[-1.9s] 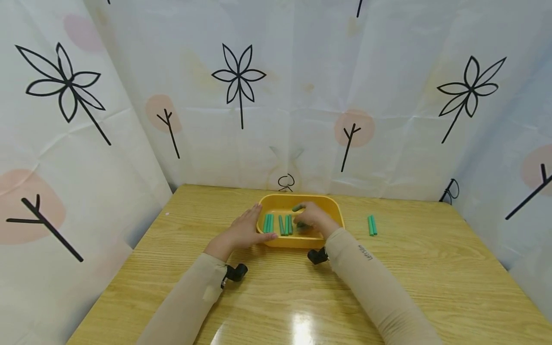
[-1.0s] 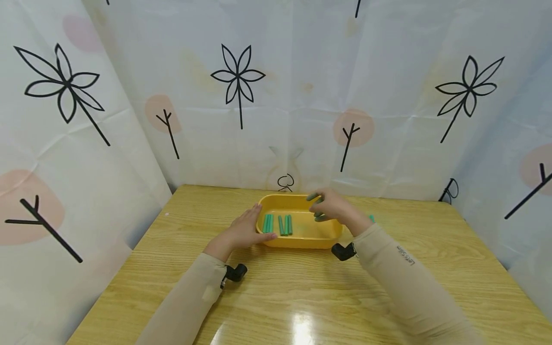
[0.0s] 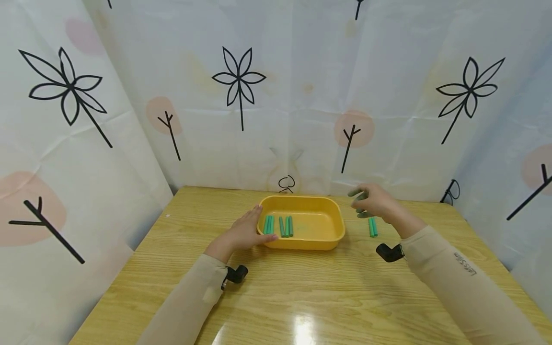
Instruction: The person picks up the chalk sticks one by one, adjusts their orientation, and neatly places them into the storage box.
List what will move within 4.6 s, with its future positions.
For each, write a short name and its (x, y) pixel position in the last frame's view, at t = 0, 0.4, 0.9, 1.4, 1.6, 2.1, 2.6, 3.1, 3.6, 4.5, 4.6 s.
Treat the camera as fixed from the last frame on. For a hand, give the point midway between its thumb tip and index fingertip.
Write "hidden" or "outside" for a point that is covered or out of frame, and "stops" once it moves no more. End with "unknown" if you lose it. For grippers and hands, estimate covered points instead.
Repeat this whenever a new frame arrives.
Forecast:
green chalk stick: (374, 227) (374, 227) (374, 227) (374, 227) (374, 227) (375, 227) (374, 228) (373, 227) (372, 224) (344, 207) (340, 206)
right hand: (348, 201) (362, 206) (374, 211) (377, 217) (377, 218) (374, 222) (374, 223) (374, 226) (372, 223) (343, 206) (338, 205)

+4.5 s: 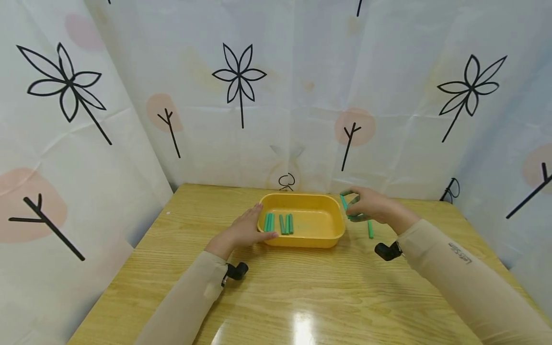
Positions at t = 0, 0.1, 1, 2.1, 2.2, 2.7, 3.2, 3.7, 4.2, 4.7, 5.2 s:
green chalk stick: (345, 205) (340, 204) (307, 208) (296, 222) stops
right hand: (343, 204) (338, 203) (305, 207) (293, 222) (293, 222) (297, 216) (312, 207) (335, 203) (354, 203) (365, 211) (371, 218)

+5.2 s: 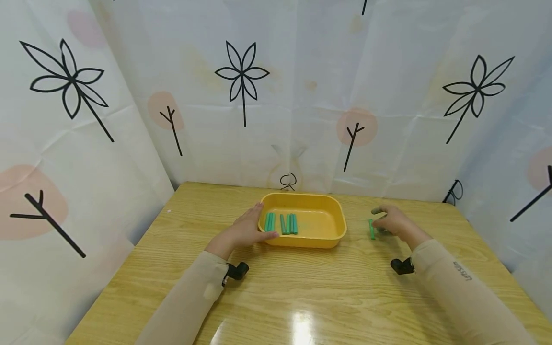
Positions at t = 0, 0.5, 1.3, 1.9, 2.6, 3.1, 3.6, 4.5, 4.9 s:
light green chalk stick: (372, 229) (371, 229) (370, 230) (368, 220) (353, 205) (338, 199) (326, 199) (309, 212) (303, 219)
right hand: (373, 219) (372, 223) (368, 226) (364, 216) (348, 200) (334, 195) (322, 194) (305, 208) (301, 215)

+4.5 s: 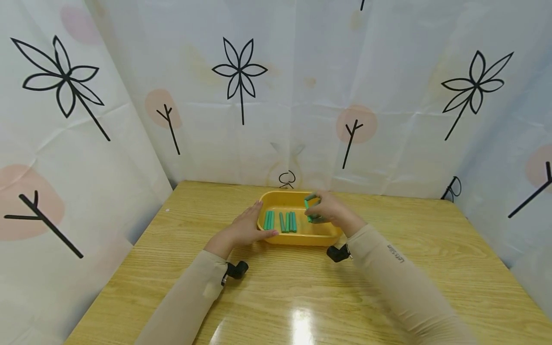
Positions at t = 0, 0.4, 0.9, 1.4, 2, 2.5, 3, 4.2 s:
light green chalk stick: (308, 210) (303, 217) (301, 220) stops
right hand: (304, 206) (300, 213) (297, 217) (296, 218) (297, 217) (300, 214) (307, 213) (328, 215)

